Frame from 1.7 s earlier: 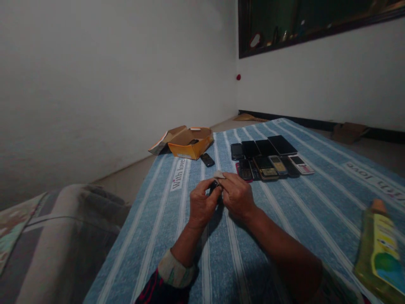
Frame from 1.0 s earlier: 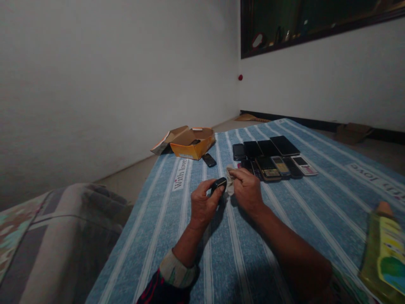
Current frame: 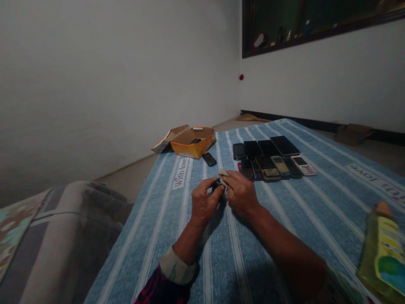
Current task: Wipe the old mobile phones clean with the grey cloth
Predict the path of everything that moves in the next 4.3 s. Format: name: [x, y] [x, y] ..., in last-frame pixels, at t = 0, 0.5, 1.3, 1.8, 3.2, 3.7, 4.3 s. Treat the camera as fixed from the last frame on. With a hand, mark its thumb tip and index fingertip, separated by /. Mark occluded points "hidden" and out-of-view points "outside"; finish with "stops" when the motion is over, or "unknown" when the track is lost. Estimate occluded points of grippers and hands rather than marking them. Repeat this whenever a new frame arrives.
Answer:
small black mobile phone: [216, 185] [216, 184] [213, 187] [214, 187] [209, 184] [208, 198] [208, 200]
grey cloth: [223, 181] [221, 178] [220, 187] [220, 186] [220, 185] [222, 195] [221, 195]
left hand: [220, 187]/[220, 181] [220, 186]/[220, 181] [219, 187]/[220, 181] [220, 186]/[222, 183] [217, 189]/[215, 182] [206, 206]/[205, 202] [206, 207]/[206, 204]
right hand: [226, 182]/[216, 179] [226, 181]/[217, 179] [222, 183]/[214, 182] [227, 180]/[216, 178] [225, 187]/[216, 179] [224, 193]/[219, 187] [222, 195]/[217, 187]

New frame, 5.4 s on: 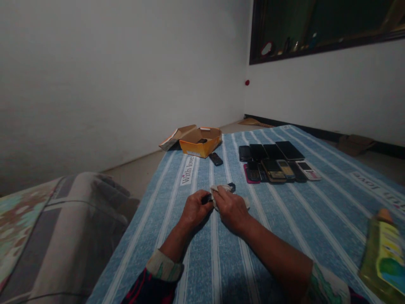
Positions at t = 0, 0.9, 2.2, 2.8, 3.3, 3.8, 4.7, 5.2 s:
small black mobile phone: [218, 193] [217, 194] [224, 189] [225, 189] [229, 187] [217, 199] [216, 195] [214, 198]
grey cloth: [215, 197] [232, 188] [213, 199] [215, 198] [217, 196] [227, 193] [218, 202] [222, 192]
right hand: [219, 199]/[213, 194] [238, 187]/[230, 181] [218, 200]/[211, 194] [217, 199]/[211, 193] [221, 196]/[214, 188] [231, 192]/[224, 186] [223, 200]/[216, 195] [224, 193]/[218, 188]

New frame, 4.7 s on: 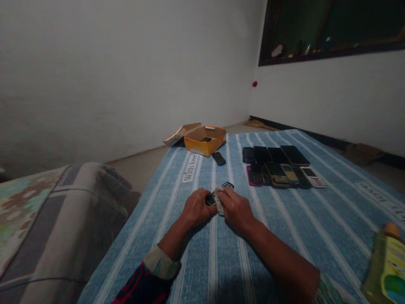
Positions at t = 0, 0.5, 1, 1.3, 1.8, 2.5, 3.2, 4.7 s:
grey cloth: [219, 202] [223, 193] [224, 189] [214, 196] [221, 192] [225, 189] [224, 205] [229, 194]
right hand: [223, 201]/[217, 195] [226, 193]/[220, 188] [227, 187]/[220, 184] [218, 197]/[211, 192] [223, 194]/[215, 186] [231, 189]/[220, 183] [222, 194]/[217, 186] [230, 186]/[228, 171]

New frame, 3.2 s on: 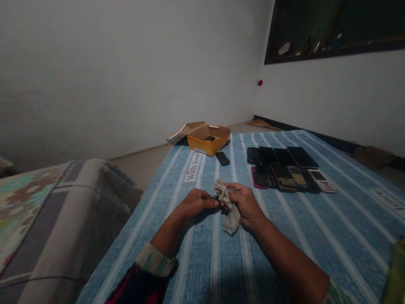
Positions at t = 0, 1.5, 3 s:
grey cloth: [228, 208] [233, 196] [231, 187]
right hand: [226, 196]/[221, 187] [234, 187]/[233, 172] [241, 193]/[229, 188]

